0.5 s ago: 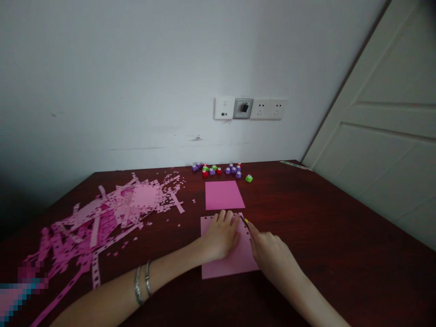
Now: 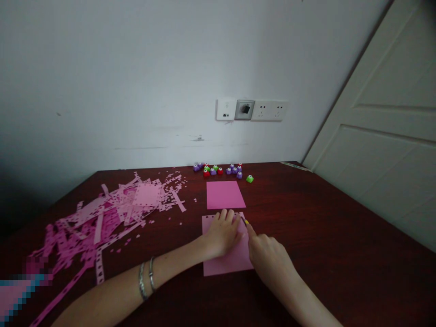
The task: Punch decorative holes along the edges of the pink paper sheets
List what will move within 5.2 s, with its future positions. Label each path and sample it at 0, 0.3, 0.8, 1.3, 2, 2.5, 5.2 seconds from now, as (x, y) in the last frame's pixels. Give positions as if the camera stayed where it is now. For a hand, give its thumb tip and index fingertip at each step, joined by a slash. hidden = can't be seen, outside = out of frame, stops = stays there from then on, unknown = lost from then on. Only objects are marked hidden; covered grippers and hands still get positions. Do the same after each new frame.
yellow utility knife: (249, 226) (249, 227) (250, 230) (252, 236) (256, 246) (256, 247) hidden
right hand: (258, 241)/(249, 226) (258, 242)/(250, 229) (260, 248)/(249, 229) (264, 257)/(250, 234) (270, 273)/(254, 245) (271, 272)/(254, 245) unknown

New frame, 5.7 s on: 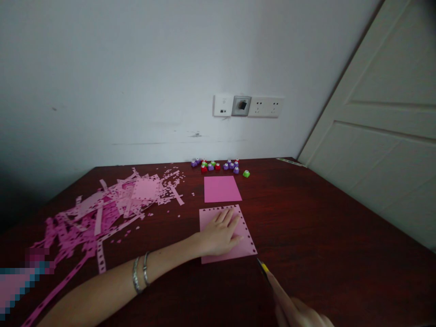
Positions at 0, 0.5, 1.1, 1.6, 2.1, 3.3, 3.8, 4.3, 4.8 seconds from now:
light pink paper sheet with punched edges: hidden (220, 235) (225, 239) (230, 241) (227, 235) stops
yellow utility knife: hidden hidden (275, 241) (265, 234) (251, 217) (246, 216) stops

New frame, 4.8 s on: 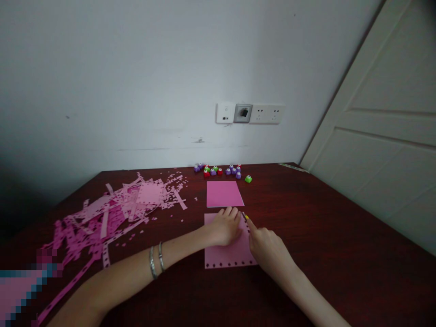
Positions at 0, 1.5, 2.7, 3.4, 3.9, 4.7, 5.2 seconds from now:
yellow utility knife: (249, 223) (252, 230) (263, 259) (265, 261) (270, 272) (275, 275) (290, 252)
right hand: (256, 234)/(248, 218) (261, 245)/(250, 229) (279, 292)/(258, 258) (282, 291)/(263, 262) (287, 308)/(265, 269) (291, 312)/(271, 273) (292, 263)/(285, 238)

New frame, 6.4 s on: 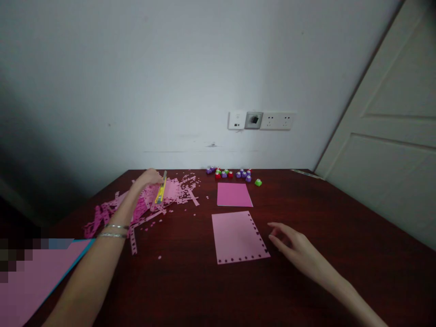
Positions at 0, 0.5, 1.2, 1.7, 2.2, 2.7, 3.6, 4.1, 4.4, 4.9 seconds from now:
light pink paper sheet with punched edges: (237, 236) (237, 236) (238, 236) (242, 256) (243, 217) (238, 210) (244, 203) (232, 198) (237, 199) (241, 200)
yellow utility knife: (161, 190) (155, 195) (147, 201) stops
right hand: (272, 235)/(267, 226) (277, 237)/(270, 238) (280, 231)/(273, 232) (272, 221)/(266, 221) (244, 195)/(247, 200) (235, 192)/(243, 196) (236, 189)/(238, 194) (234, 188)/(232, 191) (235, 188)/(233, 192) (237, 188)/(237, 192)

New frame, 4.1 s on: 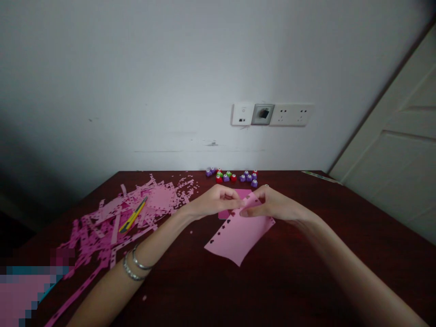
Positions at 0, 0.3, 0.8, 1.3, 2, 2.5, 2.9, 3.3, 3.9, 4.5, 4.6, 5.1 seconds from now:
light pink paper sheet with punched edges: (240, 231) (249, 236) (255, 237) (256, 206) (229, 233) (233, 234) (232, 246) (231, 238) (232, 236) (233, 246) (233, 245) (240, 232)
left hand: (246, 205)/(241, 211) (249, 208)/(242, 215) (248, 206)/(242, 213) (230, 203)/(231, 201) (237, 209)/(229, 211) (242, 213)/(238, 215) (240, 214)/(235, 214) (240, 210)/(236, 213) (242, 216)/(237, 219) (240, 216)/(237, 218) (240, 217)/(237, 219) (240, 210)/(237, 213)
right hand: (243, 215)/(239, 216) (245, 218)/(241, 220) (247, 217)/(246, 221) (258, 185)/(256, 189) (240, 196)/(249, 209) (235, 197)/(244, 214) (235, 197)/(239, 213) (236, 195)/(243, 212) (236, 203)/(245, 216) (235, 204)/(242, 217) (235, 203)/(243, 217) (238, 199)/(246, 215)

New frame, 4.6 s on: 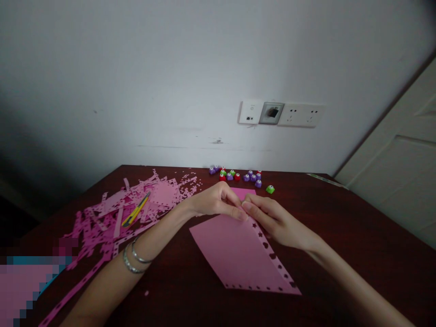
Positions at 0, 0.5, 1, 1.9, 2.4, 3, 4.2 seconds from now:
light pink paper sheet with punched edges: (240, 250) (247, 236) (246, 252) (242, 243) (242, 247) (241, 246) (233, 245)
right hand: (243, 206)/(250, 220) (247, 202)/(254, 219) (247, 202)/(250, 221) (245, 201)/(255, 218) (244, 203)/(252, 218) (243, 204)/(253, 219) (250, 207)/(260, 223)

